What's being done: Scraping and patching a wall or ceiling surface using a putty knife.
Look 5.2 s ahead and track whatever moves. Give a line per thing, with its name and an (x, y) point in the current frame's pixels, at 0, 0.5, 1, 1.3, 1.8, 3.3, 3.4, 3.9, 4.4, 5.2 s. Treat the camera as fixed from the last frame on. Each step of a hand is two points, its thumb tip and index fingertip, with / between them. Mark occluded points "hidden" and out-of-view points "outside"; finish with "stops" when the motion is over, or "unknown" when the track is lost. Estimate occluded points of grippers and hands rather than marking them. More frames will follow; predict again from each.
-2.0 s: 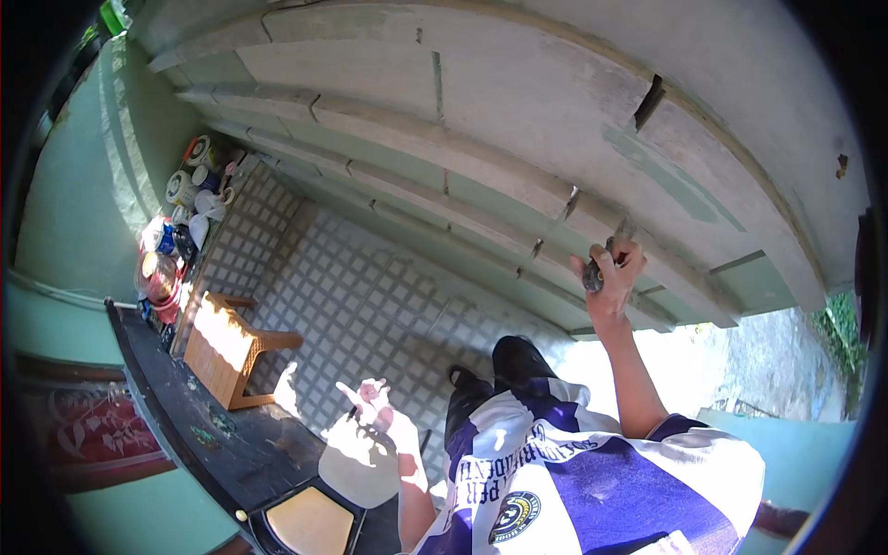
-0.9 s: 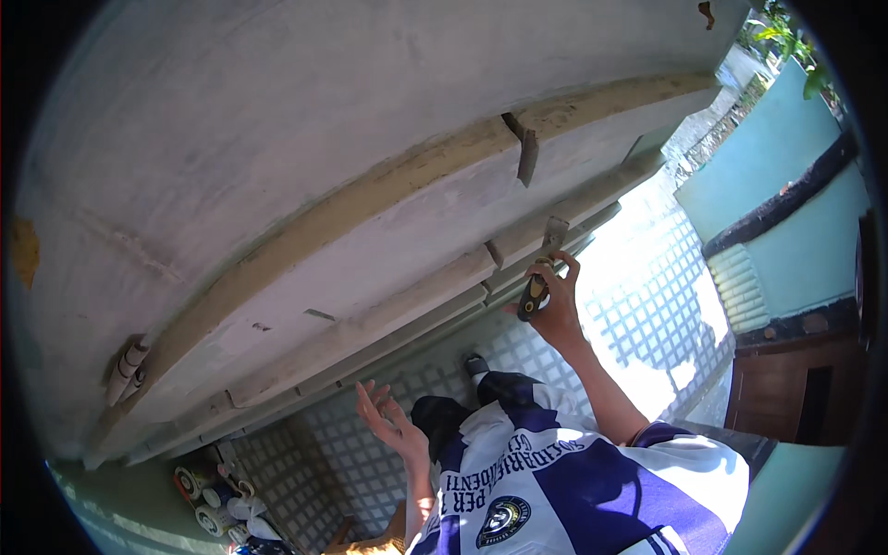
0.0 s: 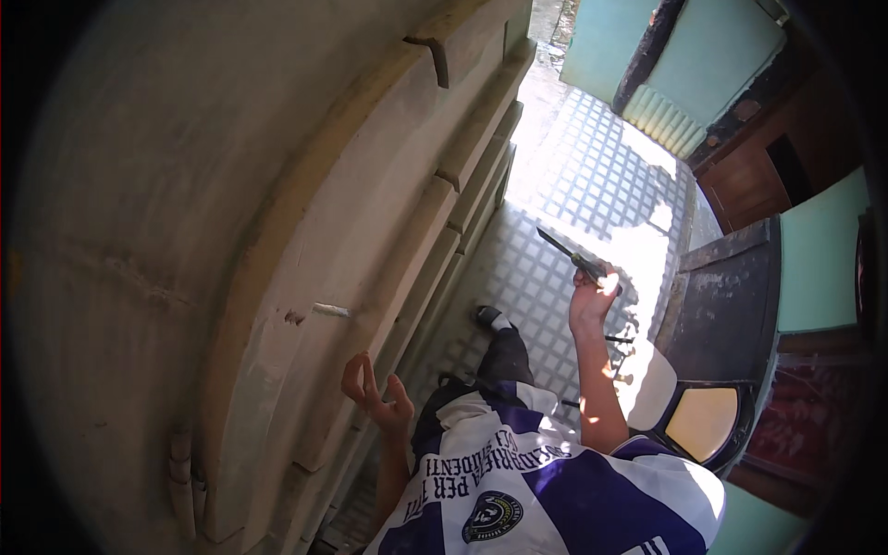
putty knife with black and yellow handle: (580, 262) (569, 304) (407, 222) (401, 206) (408, 197) (409, 200) (405, 205) (416, 183) (427, 191) (511, 253)
left hand: (390, 376)/(362, 354) (373, 365)/(390, 344) (364, 360)/(383, 338) (362, 367)/(387, 361) (371, 369)/(393, 364) (372, 375)/(392, 360) (372, 375)/(392, 360) (369, 369)/(386, 355) (376, 367)/(388, 352) (398, 352)/(400, 331)
right hand: (608, 268)/(592, 262) (580, 319)/(567, 312) (402, 249)/(417, 180) (383, 202)/(402, 154) (403, 175)/(408, 150) (406, 168)/(410, 142) (401, 171)/(405, 145) (414, 153)/(418, 131) (420, 163)/(418, 140) (495, 235)/(500, 207)

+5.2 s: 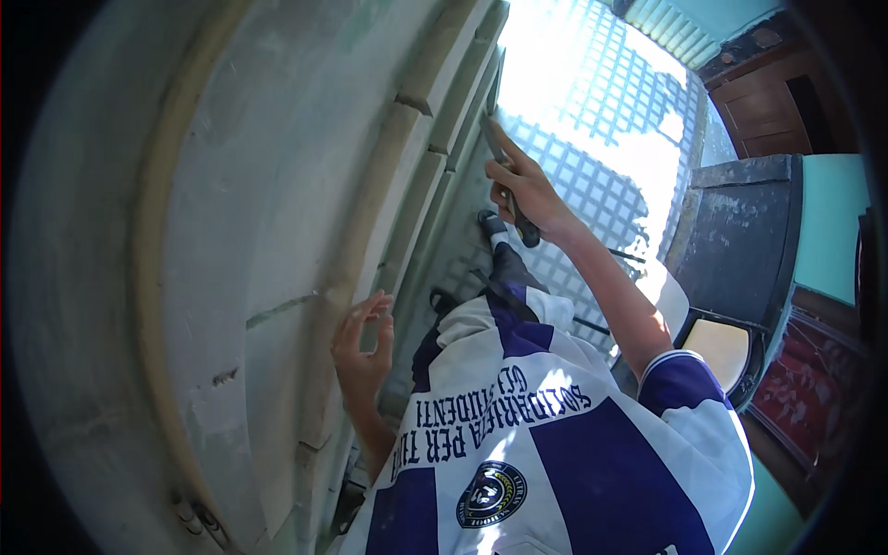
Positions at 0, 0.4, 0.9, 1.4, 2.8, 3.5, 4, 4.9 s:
putty knife with black and yellow handle: (508, 187) (420, 126) (405, 125) (407, 122) (402, 122) (404, 125) (395, 127) (407, 124)
left hand: (383, 320)/(381, 298) (348, 319)/(351, 302) (355, 317)/(368, 300) (358, 320)/(371, 302) (352, 313)/(375, 307) (353, 311)/(378, 303) (374, 279)/(389, 252) (386, 267)/(398, 232)
right hand: (485, 168)/(490, 129) (401, 109)/(396, 76) (389, 107)/(389, 68) (392, 102)/(392, 66) (383, 101)/(386, 65) (380, 105)/(385, 69) (369, 115)/(386, 65) (382, 107)/(394, 65)

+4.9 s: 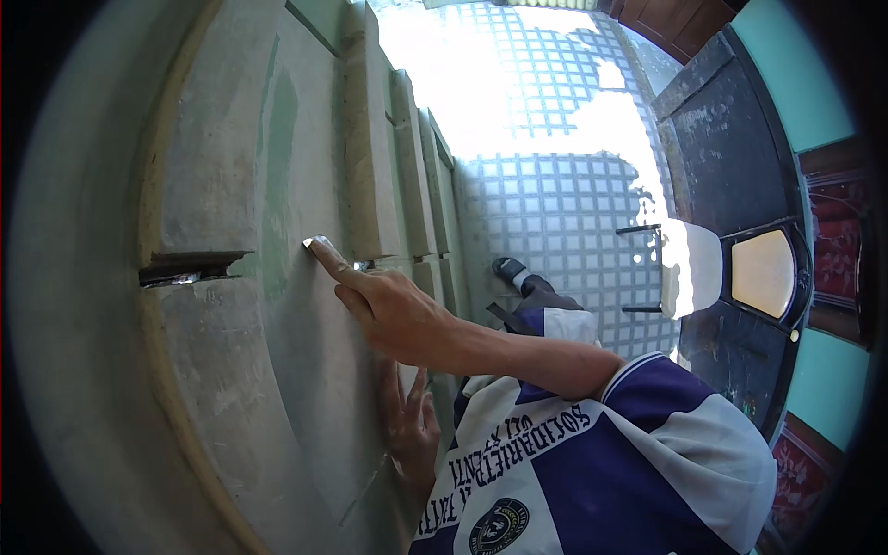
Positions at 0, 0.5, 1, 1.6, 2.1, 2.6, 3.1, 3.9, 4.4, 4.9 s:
putty knife with black and yellow handle: (372, 290) (374, 288) (371, 292) (369, 290) (368, 274) (368, 290) (357, 261) (366, 291) (356, 245) (364, 254)
right hand: (341, 290)/(328, 238) (346, 288)/(325, 236) (344, 290)/(323, 233) (348, 293)/(327, 235) (342, 265)/(329, 217) (340, 280)/(323, 232) (334, 263)/(318, 207) (337, 280)/(317, 227) (329, 237)/(318, 189) (338, 247)/(323, 202)

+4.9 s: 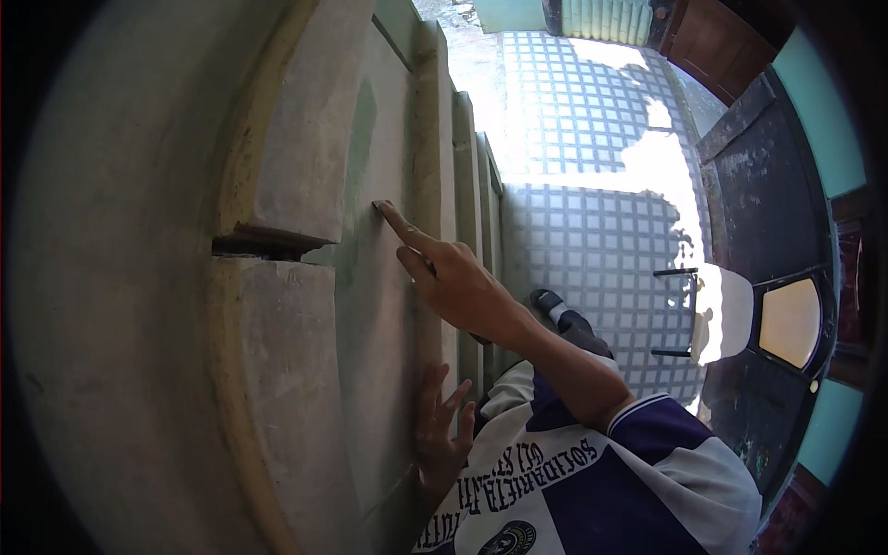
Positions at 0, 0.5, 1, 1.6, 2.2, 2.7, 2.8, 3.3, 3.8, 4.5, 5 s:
putty knife with black and yellow handle: (427, 264) (430, 301) (410, 255) (417, 311) (418, 291) (484, 269) (497, 275) (502, 268) (418, 223) (409, 182) (419, 206)
left hand: (468, 406)/(468, 385) (471, 403)/(471, 381) (468, 402)/(468, 380) (467, 405)/(462, 383) (470, 404)/(467, 384) (466, 399)/(468, 379) (465, 397)/(467, 378) (461, 394)/(461, 371) (453, 357)/(468, 339) (459, 368)/(477, 359) (461, 382)/(481, 374)
right hand: (403, 253)/(392, 208) (402, 290)/(389, 245) (389, 236)/(382, 192) (391, 298)/(379, 245) (399, 275)/(388, 229) (462, 235)/(450, 246) (479, 236)/(473, 249) (487, 246)/(464, 218) (395, 206)/(380, 173) (390, 169)/(384, 134) (399, 187)/(390, 154)

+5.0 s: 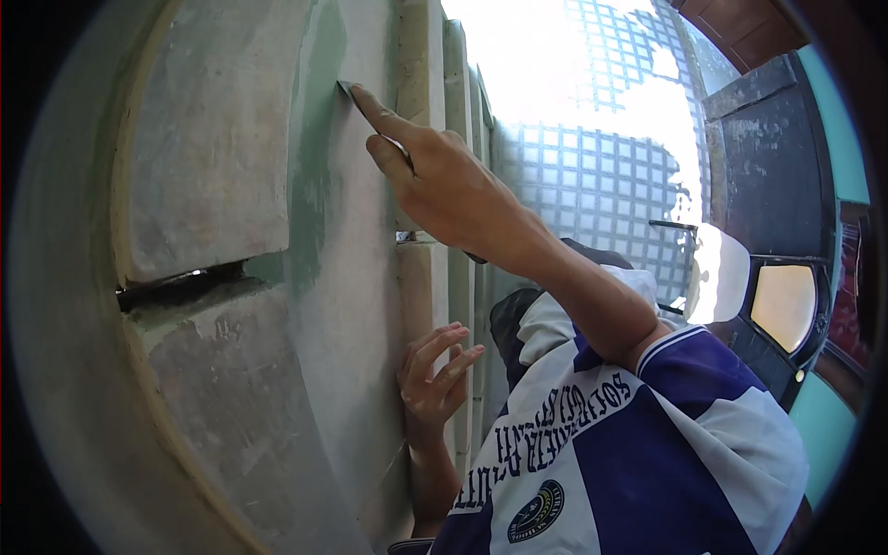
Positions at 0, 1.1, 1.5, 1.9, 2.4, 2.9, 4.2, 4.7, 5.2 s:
putty knife with black and yellow handle: (402, 157) (409, 152) (417, 140) (405, 132) (402, 96) (407, 154) (417, 119) (423, 123) (450, 132)
left hand: (455, 350)/(477, 346) (452, 344)/(469, 335) (455, 344)/(472, 333) (456, 345)/(472, 334) (457, 346)/(473, 336) (448, 342)/(467, 336) (453, 337)/(468, 330) stops
right hand: (376, 136)/(365, 95) (374, 126)/(356, 84) (385, 121)/(371, 80) (375, 120)/(371, 70) (377, 84)/(371, 42) (382, 140)/(367, 98) (382, 101)/(364, 63) (385, 105)/(365, 64) (425, 140)/(420, 86)

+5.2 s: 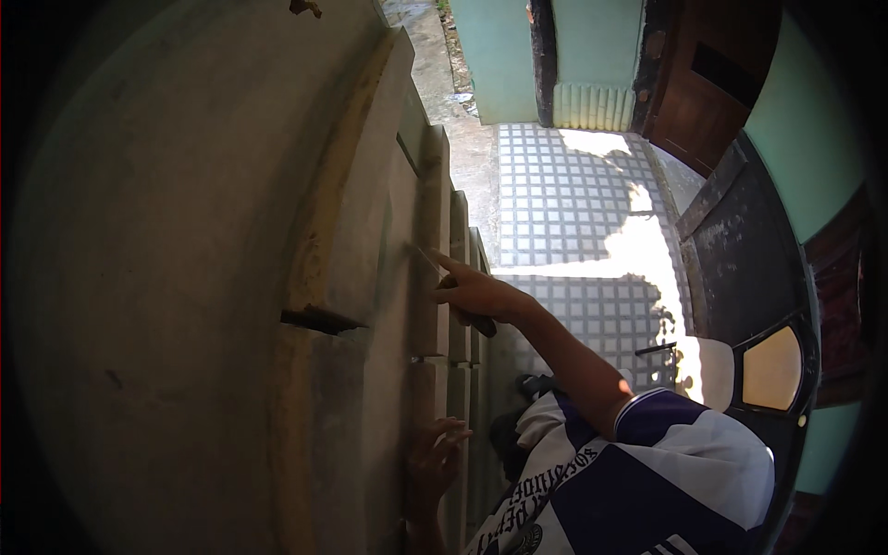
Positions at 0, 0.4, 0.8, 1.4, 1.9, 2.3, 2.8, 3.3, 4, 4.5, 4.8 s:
putty knife with black and yellow handle: (451, 286) (441, 286) (433, 293) (426, 292) (429, 296) (429, 286) (430, 275) (430, 287) (440, 305) (432, 296) (426, 278)
right hand: (433, 291)/(432, 251) (425, 286)/(417, 247) (417, 283)/(403, 246) (405, 276)/(395, 242) (411, 282)/(405, 245) (409, 268)/(402, 234) (408, 258)/(399, 222) (411, 277)/(403, 241) (415, 287)/(406, 250) (411, 281)/(402, 251) (407, 265)/(397, 232)

